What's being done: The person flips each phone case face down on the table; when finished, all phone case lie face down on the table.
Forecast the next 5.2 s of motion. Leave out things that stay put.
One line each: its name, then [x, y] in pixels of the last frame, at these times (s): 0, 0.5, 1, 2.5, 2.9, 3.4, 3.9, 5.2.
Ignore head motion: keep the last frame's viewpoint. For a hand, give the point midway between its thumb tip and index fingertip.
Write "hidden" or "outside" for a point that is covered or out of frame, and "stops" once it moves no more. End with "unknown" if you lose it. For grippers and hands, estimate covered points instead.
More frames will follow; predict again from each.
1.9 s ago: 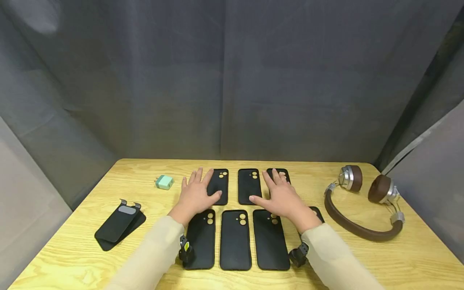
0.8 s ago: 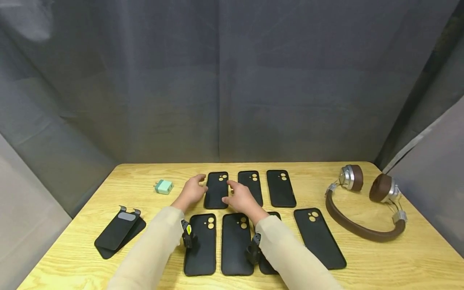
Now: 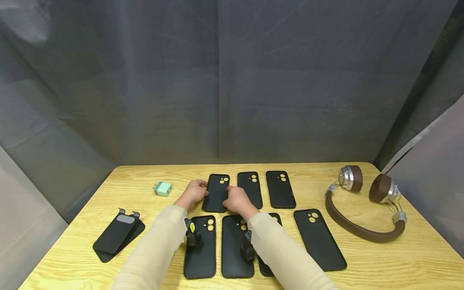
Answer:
black phone case: [217, 193] [214, 191] [205, 190] [212, 191] [214, 190] [214, 178] [213, 177] [215, 193]
left hand: [216, 187] [214, 182] [208, 180] [220, 178] [223, 180] [214, 183] [213, 180] [215, 194]
right hand: [233, 194] [231, 196] [219, 200] [219, 192] [224, 195] [226, 182] [228, 183] [229, 202]

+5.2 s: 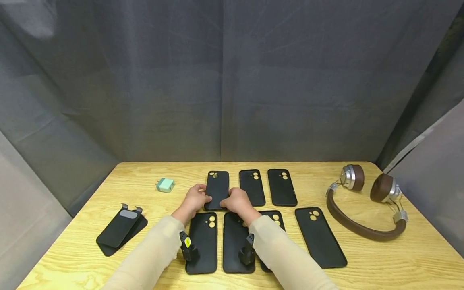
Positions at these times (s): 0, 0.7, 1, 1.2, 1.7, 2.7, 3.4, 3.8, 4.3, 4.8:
left hand: [217, 192] [217, 192] [215, 182] [221, 179] [239, 177] [251, 187] [248, 187] [249, 180] [253, 180] [255, 181]
right hand: [231, 200] [231, 199] [235, 185] [241, 178] [259, 176] [267, 190] [268, 192] [264, 192] [256, 195] [257, 197]

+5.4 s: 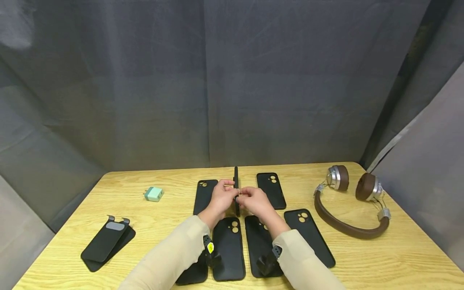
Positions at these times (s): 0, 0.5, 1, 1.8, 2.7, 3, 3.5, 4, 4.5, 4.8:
left hand: [244, 185] [243, 186] [244, 190] [242, 194] [238, 195] [239, 200] [239, 202] [240, 199] [245, 193] [247, 195]
right hand: [244, 194] [241, 199] [246, 194] [252, 189] [257, 198] [258, 203] [258, 206] [258, 204] [262, 195] [266, 195]

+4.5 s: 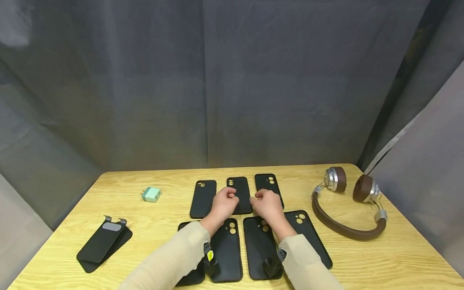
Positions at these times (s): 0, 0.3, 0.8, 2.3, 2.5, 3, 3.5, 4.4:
left hand: [243, 194] [245, 195] [253, 194] [267, 184] [267, 180] [269, 182] [273, 182] [273, 183]
right hand: [260, 195] [263, 196] [276, 192] [289, 198] [285, 199] [277, 202] [282, 193] [278, 193]

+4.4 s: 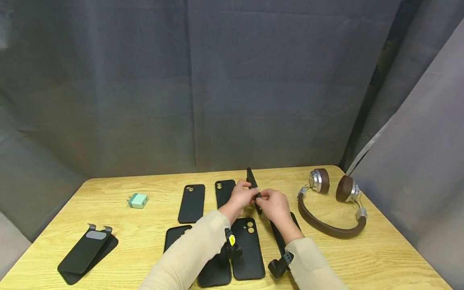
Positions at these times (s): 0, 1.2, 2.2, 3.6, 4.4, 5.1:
black phone case: [254, 190] [259, 178] [259, 195] stops
black phone case: [177, 247] [177, 247] [177, 247] [177, 247] [177, 247] [173, 258]
left hand: [261, 185] [258, 184] [259, 203] [204, 217] [174, 240] [176, 240]
right hand: [265, 195] [279, 186] [278, 202] [239, 224] [197, 260] [200, 259]

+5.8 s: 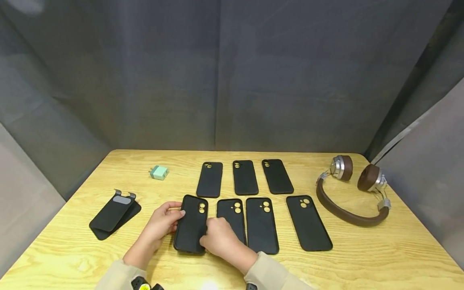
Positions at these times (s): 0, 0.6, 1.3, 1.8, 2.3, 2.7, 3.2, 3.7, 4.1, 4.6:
black phone case: [191, 225] [187, 223] [193, 224] [195, 225] [197, 225] [197, 213] [195, 207] [191, 217] [190, 229] [188, 228]
left hand: [192, 206] [193, 203] [203, 201] [205, 202] [208, 202] [198, 201] [196, 203] [187, 210] [188, 222] [188, 222]
right hand: [213, 236] [203, 234] [206, 231] [201, 226] [199, 227] [205, 215] [206, 213] [209, 220] [208, 234] [207, 234]

